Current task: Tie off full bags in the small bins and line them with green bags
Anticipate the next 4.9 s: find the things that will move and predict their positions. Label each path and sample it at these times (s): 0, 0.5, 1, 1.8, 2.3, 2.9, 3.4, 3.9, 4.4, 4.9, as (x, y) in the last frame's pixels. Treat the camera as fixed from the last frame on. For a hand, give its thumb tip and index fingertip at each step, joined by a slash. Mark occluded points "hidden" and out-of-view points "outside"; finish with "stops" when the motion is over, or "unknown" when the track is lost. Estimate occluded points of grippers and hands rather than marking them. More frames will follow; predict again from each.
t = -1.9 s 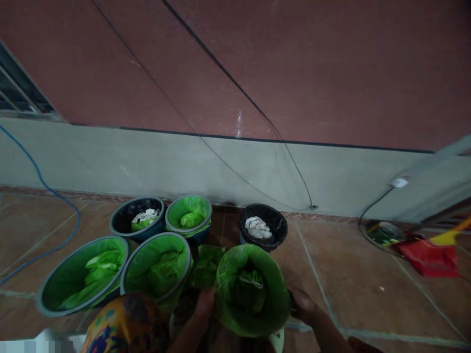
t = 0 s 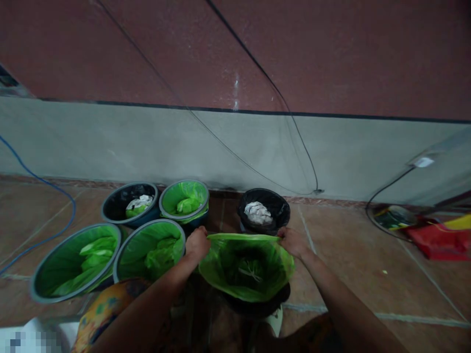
filled green drawstring bag: (247, 268) (248, 269) (248, 267) (250, 265) (251, 266) (252, 265) (245, 262) (250, 255) (245, 267) (238, 277)
left hand: (206, 240)/(206, 236) (205, 251)/(203, 257) (203, 248)/(200, 254) (200, 239)/(198, 245) (202, 240)/(199, 246) (253, 289)/(256, 272) (252, 285)/(252, 286) (254, 259)/(260, 266) (244, 233)/(249, 238) (239, 211)/(242, 220)

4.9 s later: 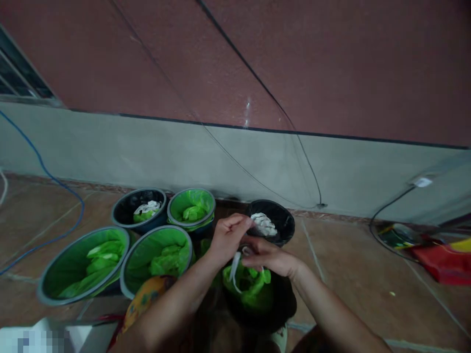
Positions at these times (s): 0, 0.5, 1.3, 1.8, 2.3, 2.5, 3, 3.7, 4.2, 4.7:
left hand: (252, 221)/(253, 229) (256, 291)/(229, 297) (246, 264)/(237, 275) (232, 234)/(234, 236) (249, 249)/(247, 263) (242, 242)/(244, 255) (246, 249)/(247, 259) (253, 253)/(259, 267) (247, 248)/(247, 254) (247, 260)/(251, 258)
right hand: (240, 263)/(234, 255) (249, 230)/(247, 237) (254, 225)/(247, 232) (239, 243)/(242, 255) (258, 228)/(258, 237) (260, 252)/(259, 246) (253, 266)/(255, 275) (243, 246)/(243, 251) (252, 253)/(255, 263) (247, 244)/(235, 245)

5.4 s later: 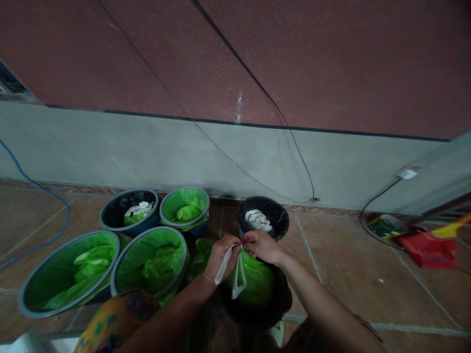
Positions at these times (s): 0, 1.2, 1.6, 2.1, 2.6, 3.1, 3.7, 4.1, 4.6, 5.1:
left hand: (239, 246)/(242, 250) (239, 246)/(242, 250) (239, 246)/(243, 252) (242, 249)/(247, 252) (240, 243)/(235, 255) (242, 240)/(240, 239) (243, 239)/(243, 244) (239, 242)/(237, 240) (235, 241)/(242, 239) (240, 240)/(241, 244)
right hand: (244, 247)/(240, 250) (246, 240)/(239, 244) (266, 225)/(261, 224) (241, 237)/(247, 252) (244, 236)/(247, 247) (242, 237)/(241, 239) (243, 237)/(237, 240) (243, 247)/(243, 251) (240, 241)/(241, 248) (242, 241)/(242, 247)

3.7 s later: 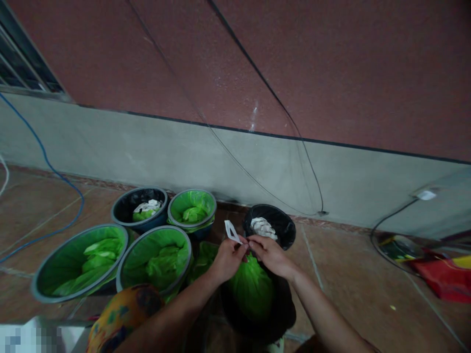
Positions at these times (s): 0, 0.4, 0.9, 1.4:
right hand: (250, 244)/(243, 246) (250, 254)/(249, 259) (247, 247)/(247, 255) (248, 247)/(248, 254)

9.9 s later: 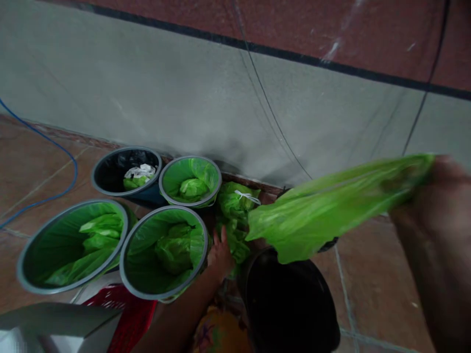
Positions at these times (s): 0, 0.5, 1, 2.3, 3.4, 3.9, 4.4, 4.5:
pack of green bags: (235, 245) (235, 250) (235, 256) hidden hidden hidden hidden hidden

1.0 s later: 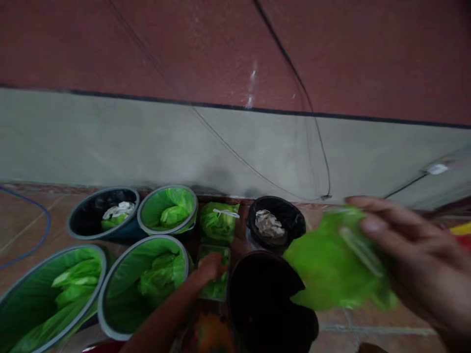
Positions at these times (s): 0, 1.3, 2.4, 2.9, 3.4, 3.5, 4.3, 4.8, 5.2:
empty green bin liner: (339, 263) outside hidden hidden outside outside hidden hidden hidden
left hand: (233, 261)/(229, 264) outside unknown
right hand: (333, 239)/(323, 214) outside unknown

